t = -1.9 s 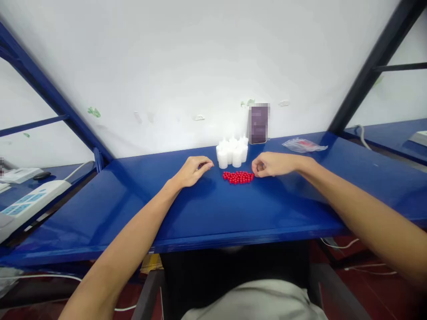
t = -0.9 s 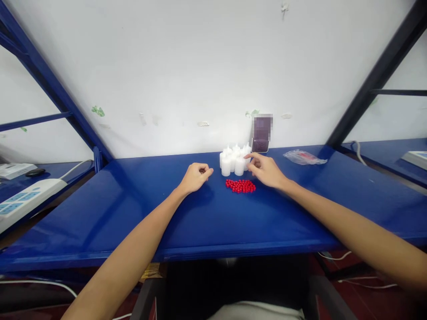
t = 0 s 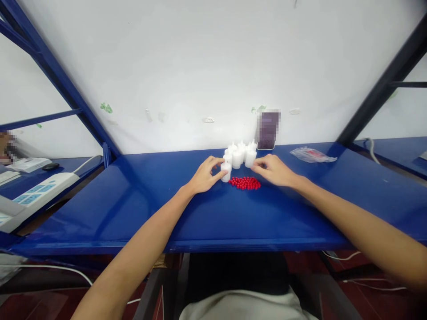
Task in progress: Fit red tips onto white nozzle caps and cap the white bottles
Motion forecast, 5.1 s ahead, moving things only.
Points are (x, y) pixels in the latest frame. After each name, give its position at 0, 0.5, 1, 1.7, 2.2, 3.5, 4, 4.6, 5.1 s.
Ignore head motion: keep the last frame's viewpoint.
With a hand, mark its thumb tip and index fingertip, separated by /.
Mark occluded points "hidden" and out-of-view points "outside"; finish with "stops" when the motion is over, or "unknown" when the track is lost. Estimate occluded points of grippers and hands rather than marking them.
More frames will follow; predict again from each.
stack of white nozzle caps: (226, 172) (212, 170) (214, 165) (221, 177) (213, 177) (221, 165) (258, 154) (268, 153) (251, 175)
left hand: (227, 172)/(227, 164) (215, 170)/(213, 164) (217, 165)/(216, 172) (232, 173)/(221, 188) (221, 172)/(215, 183) (217, 152)/(225, 162) (253, 149)/(249, 129) (230, 183)/(232, 182) (247, 175)/(247, 172)
right hand: (251, 168)/(259, 176) (242, 180)/(238, 182) (232, 185)/(229, 180) (231, 178)/(228, 179) (228, 170)/(222, 165) (229, 171)/(223, 162) (258, 137)/(250, 147) (252, 152)/(259, 158) (244, 171)/(251, 183)

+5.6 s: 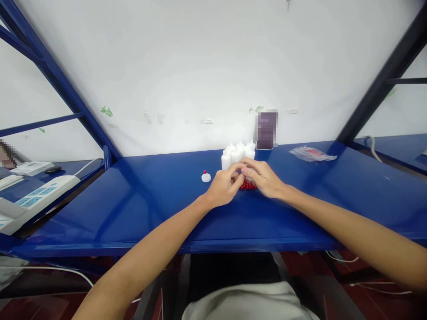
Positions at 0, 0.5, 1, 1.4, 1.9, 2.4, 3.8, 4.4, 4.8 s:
stack of white nozzle caps: (248, 173) hidden hidden hidden hidden (256, 172) (253, 179) (261, 164) (262, 165)
white nozzle cap with red tip: (206, 177) (206, 177) (206, 177) (206, 173) (203, 168) stops
left hand: (244, 174)/(245, 171) (207, 166)/(205, 170) (205, 160)/(205, 165) (208, 166)/(205, 167) (229, 181)/(233, 177) (242, 172)/(240, 169) (250, 174)/(251, 174) (202, 157)/(200, 157) (226, 177)/(229, 176)
right hand: (241, 168)/(241, 175) (248, 159)/(248, 171) (250, 157)/(247, 169) (250, 157)/(252, 172) (250, 156)/(249, 170) (250, 160)/(247, 174) (245, 172)/(244, 177) (254, 150)/(257, 165) (256, 153)/(260, 164)

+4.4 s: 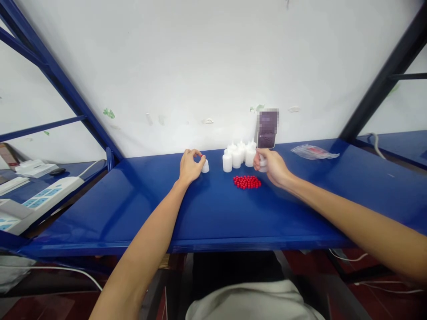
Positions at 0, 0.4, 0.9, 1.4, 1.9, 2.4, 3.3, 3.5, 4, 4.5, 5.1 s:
stack of white nozzle caps: (263, 163) (263, 165) (258, 169) (255, 173) hidden hidden hidden hidden hidden hidden hidden
stack of white nozzle caps: (227, 163) (227, 163) (227, 163) (227, 163) (227, 163) (227, 163) (226, 160) (226, 160) (229, 161) (265, 166) (274, 166)
white nozzle cap with red tip: hidden hidden hidden hidden (207, 150) (202, 156) stops
left hand: (203, 157)/(201, 157) (228, 176)/(231, 176) (238, 169)/(239, 168) (252, 176)/(253, 171) (207, 147)/(204, 149) (203, 153)/(201, 153) (233, 181)/(232, 181) (233, 181)/(232, 182) (233, 179)/(235, 182) (233, 177)/(240, 174) (234, 172)/(235, 171)
right hand: (255, 149)/(259, 164) (257, 152)/(262, 163) (249, 160)/(248, 162) (249, 170)/(248, 168) (250, 159)/(249, 164) (252, 161)/(244, 159) (225, 149)/(222, 148) (227, 148)/(224, 146) (228, 153)/(225, 152) (265, 156)/(260, 152) (268, 153)/(268, 156)

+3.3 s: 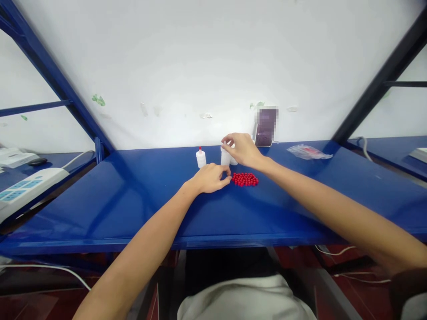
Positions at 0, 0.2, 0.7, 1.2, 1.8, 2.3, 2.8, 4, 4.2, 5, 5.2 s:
stack of white nozzle caps: (225, 156) (225, 157) (228, 157) (264, 164) (272, 165) (260, 164) (257, 168) (268, 166) (264, 166) (261, 164) (260, 164)
left hand: (230, 178)/(229, 179) (230, 178)/(229, 179) (231, 176)/(232, 179) (230, 175)/(237, 171) (231, 169)/(232, 169) (244, 169)/(244, 164) (246, 172)/(248, 167) (199, 146)/(200, 147) (200, 145)/(201, 148) (208, 145)/(208, 145) (200, 144)/(201, 147)
right hand: (223, 145)/(221, 144) (225, 144)/(223, 143) (227, 150)/(223, 148) (264, 154)/(258, 150) (266, 152)/(266, 155) (250, 165)/(246, 165) (249, 170)/(245, 169) (259, 153)/(262, 164) (255, 150)/(258, 164) (254, 150)/(254, 164) (252, 151)/(256, 169)

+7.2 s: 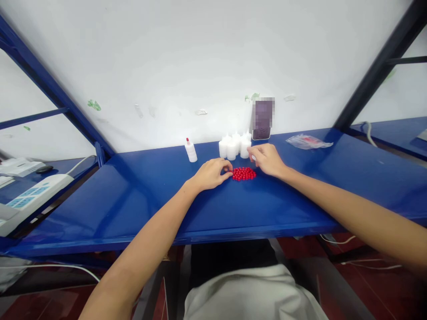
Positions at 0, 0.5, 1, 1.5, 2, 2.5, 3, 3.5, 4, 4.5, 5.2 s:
stack of white nozzle caps: (254, 157) hidden hidden hidden hidden (248, 162) (247, 164) (247, 164) (247, 165) (247, 166) hidden
left hand: (231, 174)/(232, 173) (231, 173)/(234, 172) (233, 174)/(233, 169) (233, 174)/(232, 174) (234, 173)/(233, 174) (243, 158)/(242, 157) (242, 161)/(243, 160) (238, 163)/(240, 164) (204, 158)/(203, 160) (244, 163)/(246, 163) (206, 151)/(206, 152)
right hand: (248, 148)/(252, 162) (245, 149)/(252, 162) (245, 149)/(251, 162) (245, 150)/(253, 163) (244, 151)/(253, 164) (242, 152)/(248, 167) (239, 157)/(249, 167) (234, 160)/(235, 161) (241, 153)/(243, 157) (239, 159)/(240, 167) (247, 151)/(243, 152)

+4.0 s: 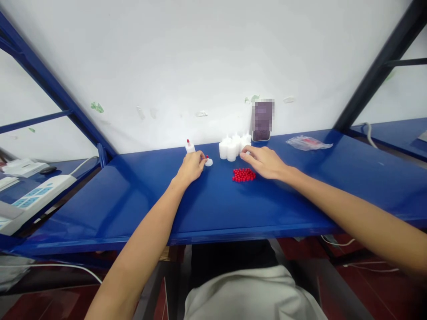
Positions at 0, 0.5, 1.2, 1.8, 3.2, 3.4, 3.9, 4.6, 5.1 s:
white nozzle cap with red tip: hidden hidden hidden hidden hidden hidden (202, 143) (204, 153) (205, 154)
left hand: (205, 159)/(204, 161) (244, 164)/(246, 164) (207, 152)/(207, 153) (228, 156)/(226, 152) (245, 170)/(242, 164) (247, 172)/(246, 167) (201, 143)/(200, 143) (205, 154)/(203, 151) (203, 166)/(204, 159)
right hand: (241, 155)/(244, 159) (239, 160)/(240, 168) (248, 152)/(243, 153) (247, 157)/(250, 166) (238, 166)/(240, 170) (239, 168)/(235, 166) (248, 153)/(253, 156) (254, 153)/(250, 155) (252, 154)/(250, 157)

